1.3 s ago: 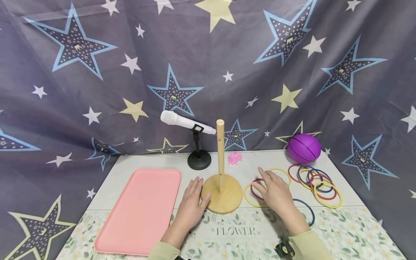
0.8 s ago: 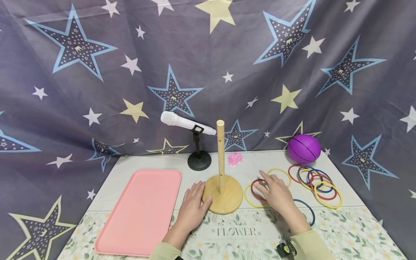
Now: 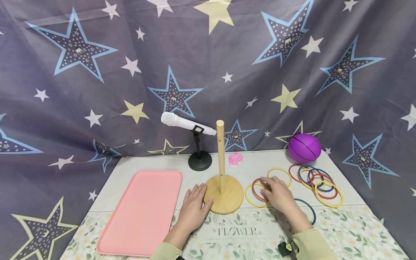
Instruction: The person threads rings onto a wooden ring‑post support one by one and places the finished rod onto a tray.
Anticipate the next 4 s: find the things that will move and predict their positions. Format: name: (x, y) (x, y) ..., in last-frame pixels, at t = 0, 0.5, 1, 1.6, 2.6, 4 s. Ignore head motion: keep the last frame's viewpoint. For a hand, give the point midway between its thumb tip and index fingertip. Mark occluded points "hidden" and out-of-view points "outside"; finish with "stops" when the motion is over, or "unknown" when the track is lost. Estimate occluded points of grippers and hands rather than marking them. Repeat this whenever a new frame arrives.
red plastic ring: (263, 190) (263, 190) (263, 190) (263, 190) (265, 199) (250, 174)
right hand: (256, 184) (259, 186) (260, 189) (260, 189) (260, 188) (255, 164)

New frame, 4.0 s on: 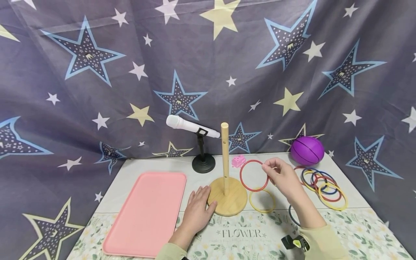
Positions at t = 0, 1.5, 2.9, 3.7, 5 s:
red plastic ring: (254, 176) (233, 135) (225, 165) (229, 185) (229, 193)
right hand: (259, 166) (243, 129) (232, 159) (234, 178) (233, 186)

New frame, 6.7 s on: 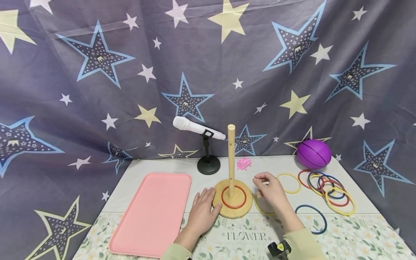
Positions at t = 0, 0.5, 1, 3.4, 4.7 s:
right hand: (250, 178) (264, 180) (270, 185) (270, 197) (270, 196)

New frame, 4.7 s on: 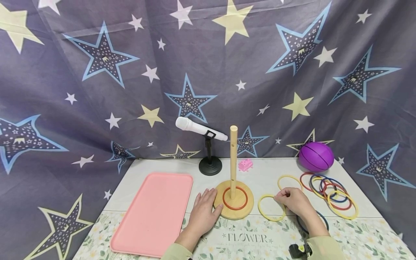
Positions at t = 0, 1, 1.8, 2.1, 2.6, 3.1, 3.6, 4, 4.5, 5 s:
yellow plastic ring: (272, 207) (269, 203) (268, 190) (269, 186) (267, 179) (266, 168) (258, 156) (244, 145) (236, 139) (235, 144)
right hand: (271, 198) (271, 193) (272, 182) (273, 177) (273, 171) (272, 161) (266, 148) (255, 140) (247, 136) (245, 141)

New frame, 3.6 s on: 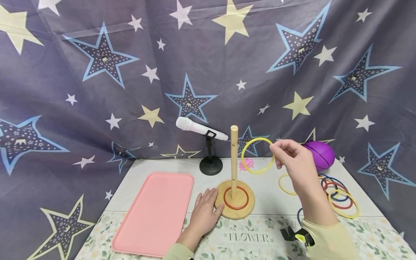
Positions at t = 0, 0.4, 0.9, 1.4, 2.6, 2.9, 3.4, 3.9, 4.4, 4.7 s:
yellow plastic ring: (258, 155) (244, 145) (236, 139) (235, 144) (236, 168) (237, 175) (238, 183) (237, 192) (239, 195) (237, 196)
right hand: (266, 147) (255, 139) (248, 135) (245, 141) (244, 164) (244, 169) (244, 177) (242, 185) (243, 188) (242, 189)

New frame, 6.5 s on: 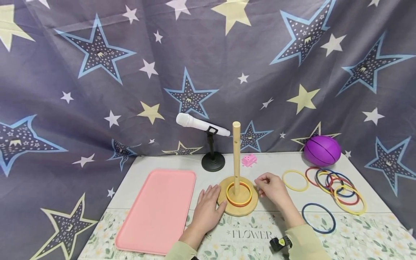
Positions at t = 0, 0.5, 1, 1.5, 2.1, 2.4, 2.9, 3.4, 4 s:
right hand: (252, 181) (264, 173) (275, 172) (282, 175) (284, 179) (283, 179) (282, 182) (281, 184) (281, 185)

